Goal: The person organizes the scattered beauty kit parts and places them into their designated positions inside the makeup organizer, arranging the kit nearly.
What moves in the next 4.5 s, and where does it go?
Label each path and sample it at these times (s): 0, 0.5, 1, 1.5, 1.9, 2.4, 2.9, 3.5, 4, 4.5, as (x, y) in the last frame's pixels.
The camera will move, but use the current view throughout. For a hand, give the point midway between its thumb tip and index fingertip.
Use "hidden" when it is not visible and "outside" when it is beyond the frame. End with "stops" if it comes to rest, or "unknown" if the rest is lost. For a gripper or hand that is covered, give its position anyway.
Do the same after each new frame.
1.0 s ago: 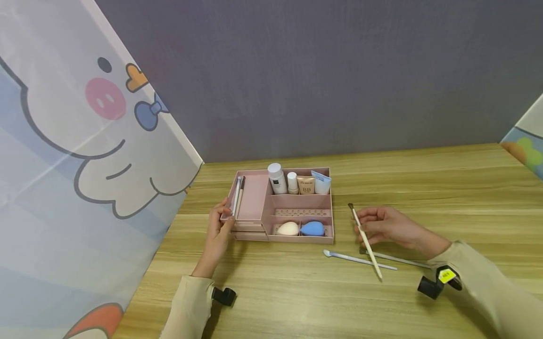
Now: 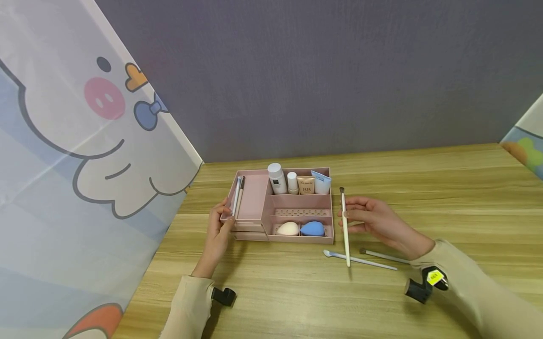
cream makeup brush with dark brown bristles: (345, 227) (330, 224) (315, 221) (300, 220) (289, 217) (274, 211) (262, 203) (254, 196) (250, 187) (249, 190)
right hand: (345, 213) (328, 210) (314, 207) (298, 205) (287, 202) (272, 195) (259, 188) (251, 180) (249, 173) (247, 179)

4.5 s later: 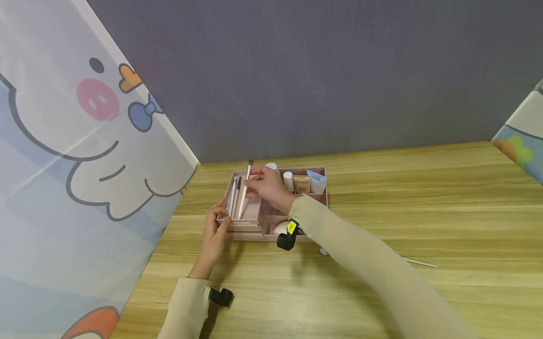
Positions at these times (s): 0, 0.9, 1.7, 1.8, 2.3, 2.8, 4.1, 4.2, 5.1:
right hand: (243, 179) (240, 184) (245, 197) (249, 197) (266, 203) (287, 209) (338, 233) (341, 234) (369, 248)

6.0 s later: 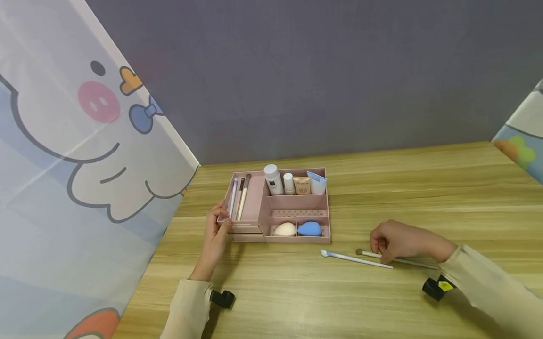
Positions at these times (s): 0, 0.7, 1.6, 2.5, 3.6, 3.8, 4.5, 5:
pale gray-green makeup brush with taupe bristles: (395, 259) (395, 259) (388, 256) (364, 242) (335, 234) (330, 233) (315, 229) (304, 225)
right hand: (383, 265) (386, 263) (378, 251) (359, 228) (330, 216) (325, 215) (310, 211) (299, 210)

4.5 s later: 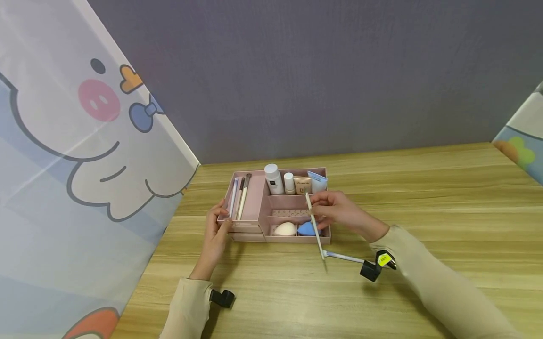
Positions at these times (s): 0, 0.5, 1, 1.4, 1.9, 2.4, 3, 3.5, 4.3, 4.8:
pale gray-green makeup brush with taupe bristles: (316, 229) (305, 225) (294, 220) (284, 212) (270, 207) (262, 199) (255, 184) (252, 189) (250, 202) (249, 205)
right hand: (311, 211) (300, 210) (290, 205) (282, 199) (268, 194) (261, 186) (254, 171) (251, 178) (251, 183) (252, 184)

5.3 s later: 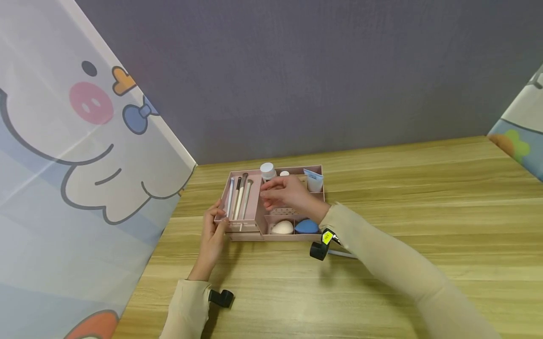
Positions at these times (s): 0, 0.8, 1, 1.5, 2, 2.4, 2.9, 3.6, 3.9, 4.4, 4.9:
right hand: (260, 193) (279, 207) (283, 211) (295, 221) (310, 233) (320, 243) (335, 249) (346, 259) (347, 259) stops

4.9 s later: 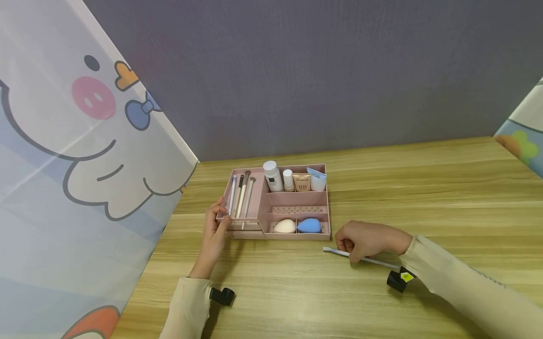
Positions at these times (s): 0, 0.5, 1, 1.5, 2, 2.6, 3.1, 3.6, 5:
light blue makeup brush with white bristles: (361, 258) (355, 262) (345, 258) (337, 255) (326, 252) (309, 246) (296, 243) (286, 235) (264, 209)
right hand: (354, 262) (350, 266) (338, 260) (328, 254) (317, 248) (301, 242) (290, 236) (281, 227) (261, 199)

